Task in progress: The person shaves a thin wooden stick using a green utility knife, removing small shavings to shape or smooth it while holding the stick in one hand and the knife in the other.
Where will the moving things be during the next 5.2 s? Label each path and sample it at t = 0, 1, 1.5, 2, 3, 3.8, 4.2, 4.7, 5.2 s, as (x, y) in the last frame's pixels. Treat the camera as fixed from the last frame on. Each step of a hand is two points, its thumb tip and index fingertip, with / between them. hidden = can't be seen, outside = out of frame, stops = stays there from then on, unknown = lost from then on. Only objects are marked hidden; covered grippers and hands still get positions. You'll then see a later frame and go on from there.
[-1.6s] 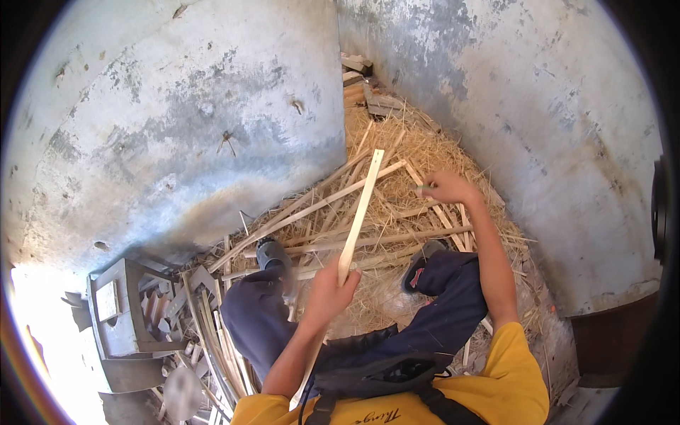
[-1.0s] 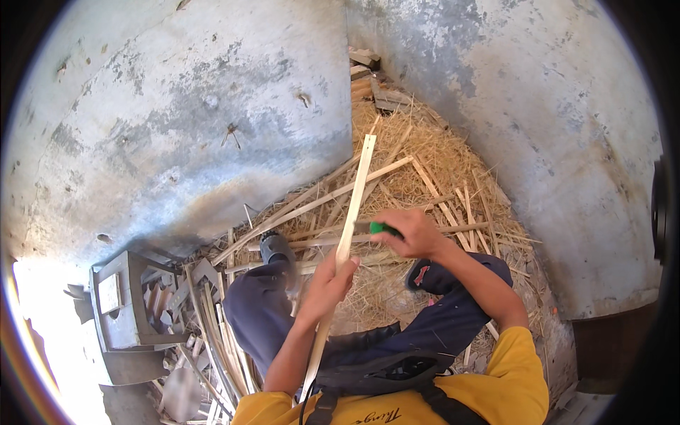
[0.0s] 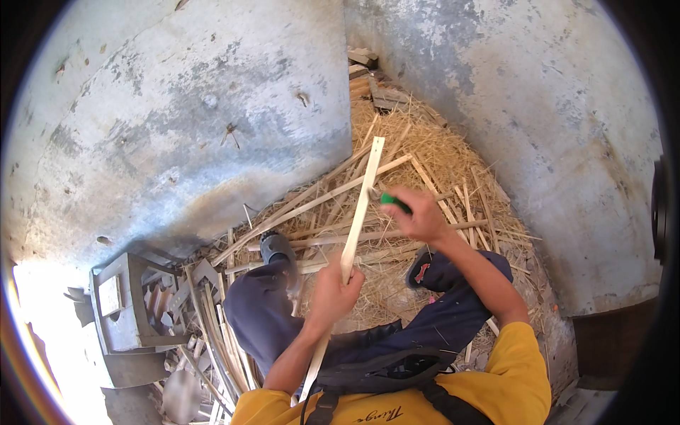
green utility knife: (394, 202) (391, 213) (412, 178) (436, 144) (370, 234) (375, 223) (424, 150) (391, 203) (373, 237)
left hand: (357, 272)/(353, 264) (366, 268)/(360, 257) (368, 273)/(360, 275) (374, 268)/(365, 259) (343, 253)/(354, 252) (350, 256)/(346, 259) (359, 263)/(353, 265) (354, 255)/(349, 249) (355, 256)/(346, 250)
right hand: (385, 205)/(388, 195) (381, 226)/(383, 211) (401, 180)/(404, 172) (431, 144)/(429, 146) (361, 244)/(368, 232) (366, 229)/(371, 220) (410, 146)/(413, 152) (381, 209)/(384, 201) (364, 249)/(369, 234)

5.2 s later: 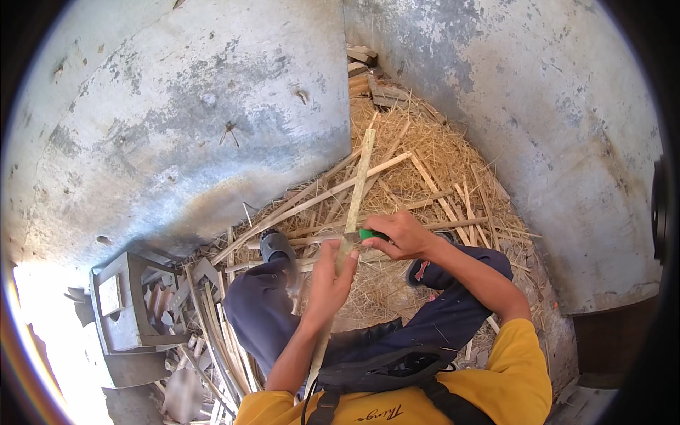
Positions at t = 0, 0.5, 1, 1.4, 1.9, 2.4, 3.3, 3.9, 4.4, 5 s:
long thin pale wooden strip: (345, 248) (345, 248) (342, 249) (348, 245) (358, 252) (345, 251) (340, 249) (358, 256) (353, 246) (342, 246)
green utility knife: (372, 235) (370, 238) (367, 235) (382, 199) (431, 151) (370, 233) (369, 217) (433, 174) (411, 171) (368, 236)
left hand: (354, 253)/(345, 248) (353, 253)/(343, 248) (351, 251)/(339, 244) (355, 255)/(343, 248) (363, 256)/(363, 257) (357, 251)/(353, 250) (349, 253)/(340, 253) (366, 259)/(368, 263) (355, 250)/(366, 247) (355, 252)/(352, 258)
right hand: (363, 246)/(368, 231) (362, 250)/(366, 236) (358, 245)/(363, 233) (373, 204)/(376, 194) (422, 147)/(425, 152) (362, 243)/(366, 233) (361, 222)/(364, 212) (425, 174)/(432, 176) (400, 178)/(405, 177) (360, 246)/(367, 235)

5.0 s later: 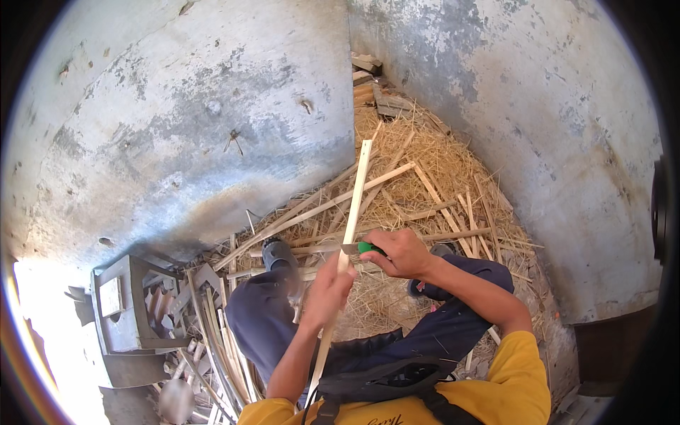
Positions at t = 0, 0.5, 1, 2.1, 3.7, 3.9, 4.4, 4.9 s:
long thin pale wooden strip: (344, 258) (349, 263) (348, 256) (364, 238) (340, 270) (348, 266) (371, 271) (350, 261)
green utility knife: (370, 249) (385, 209) (443, 166) (418, 229) (456, 147) (424, 171) (429, 184) (393, 227)
left hand: (356, 265)/(353, 270) (365, 273)/(351, 277) (363, 264)/(339, 264) (360, 270)/(354, 281) (338, 309)/(341, 318) (345, 302)/(346, 316) (367, 276)/(365, 272) (362, 264)/(359, 269)
right hand: (361, 259)/(369, 247) (380, 213)/(389, 209) (437, 150)/(426, 147) (405, 239)/(408, 219) (442, 139)/(438, 143) (414, 173)/(409, 167) (403, 184)/(395, 173) (382, 234)/(388, 218)

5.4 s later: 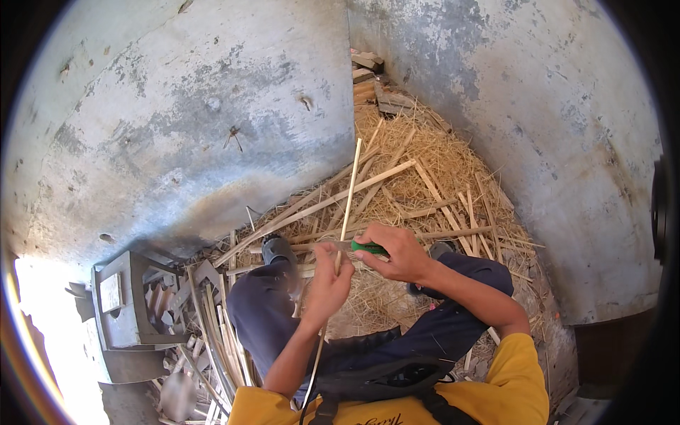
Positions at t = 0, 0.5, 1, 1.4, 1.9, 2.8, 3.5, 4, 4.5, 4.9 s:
long thin pale wooden strip: (339, 258) (342, 257) (339, 255) (344, 269) (339, 272) (336, 272) (346, 249) (350, 255) stops
green utility knife: (368, 248) (366, 245) (366, 233) (448, 158) (370, 251) (357, 251) (398, 190) (375, 236) (377, 240) (376, 242)
left hand: (350, 261)/(339, 249) (348, 258)/(342, 253) (346, 255)/(339, 251) (354, 270)/(348, 263) (357, 268)/(355, 272) (350, 271)/(350, 275) (363, 238)/(358, 233) (369, 251)/(354, 243) (367, 254)/(350, 246) (366, 256)/(348, 248)
right hand: (358, 256)/(363, 243) (356, 252)/(360, 241) (357, 239)/(359, 228) (441, 149)/(441, 151) (386, 235)/(384, 229) (519, 309)/(524, 300) (393, 193)/(379, 193) (372, 244)/(378, 231) (374, 249)/(380, 236) (374, 250)/(378, 236)

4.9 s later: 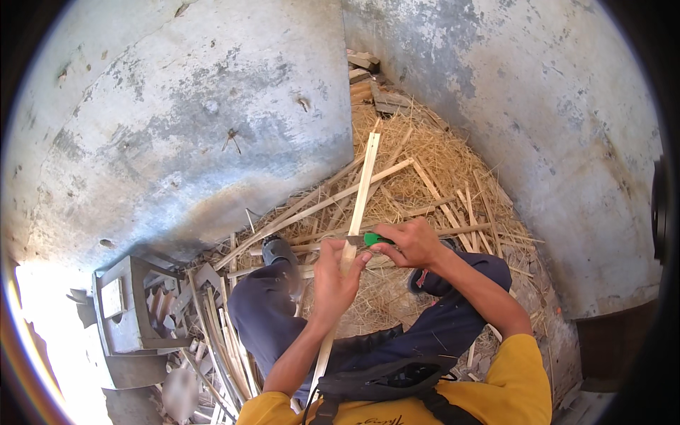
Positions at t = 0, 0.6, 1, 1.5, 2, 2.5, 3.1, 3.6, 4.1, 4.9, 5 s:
long thin pale wooden strip: (348, 256) (364, 268) (352, 258) (351, 256) (347, 255) (344, 258) (358, 270) (353, 268) (351, 278) (339, 281) (341, 280)
green utility knife: (376, 240) (447, 139) (410, 179) (427, 182) (379, 231) (375, 237) (447, 145) (411, 195) (401, 206) (383, 229) (376, 236)
left hand: (366, 254)/(349, 247) (374, 271)/(359, 264) (360, 255)/(360, 259) (357, 251)/(360, 260) (353, 250)/(357, 261) (351, 251)/(354, 255) (363, 266)/(360, 279) (362, 261)/(364, 268) (366, 251)/(373, 256) (358, 250)/(355, 261) (366, 255)/(355, 261)
right hand: (374, 248)/(378, 235) (439, 144)/(436, 147) (403, 185)/(399, 184) (406, 183)/(405, 176) (374, 241)/(375, 224) (371, 246)/(372, 229) (435, 147)/(433, 145) (385, 205)/(384, 199) (383, 212)/(388, 209) (377, 236)/(377, 220) (371, 245)/(370, 228)

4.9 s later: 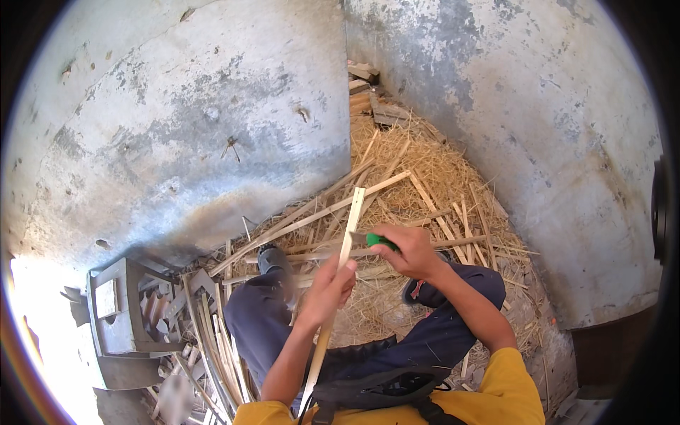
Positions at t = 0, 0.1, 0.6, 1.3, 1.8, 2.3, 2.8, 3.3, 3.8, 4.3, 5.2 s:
long thin pale wooden strip: (335, 291) (336, 291) (338, 293) (343, 312) (334, 302) (342, 337) (261, 307) (318, 77) (459, 121) (456, 127) (359, 131)
green utility knife: (379, 241) (372, 247) (372, 249) (457, 152) (383, 238) (473, 154) (399, 215) (398, 204) (448, 166) (464, 153) (420, 179)
left hand: (354, 262)/(351, 273) (362, 266)/(350, 272) (363, 269)/(352, 270) (370, 290)/(357, 290) (354, 267)/(353, 276) (367, 311)/(358, 309) (349, 282)/(340, 277) (325, 273)/(324, 273) (400, 296)/(408, 285) (377, 251)/(372, 250) (364, 228)/(378, 238)
right hand: (373, 248)/(373, 232) (366, 257)/(366, 240) (366, 258)/(368, 241) (446, 151)/(445, 155) (375, 246)/(379, 231) (462, 154)/(458, 150) (385, 223)/(375, 221) (379, 193)/(357, 174) (442, 140)/(421, 130) (465, 120)/(449, 109) (401, 160)/(390, 148)

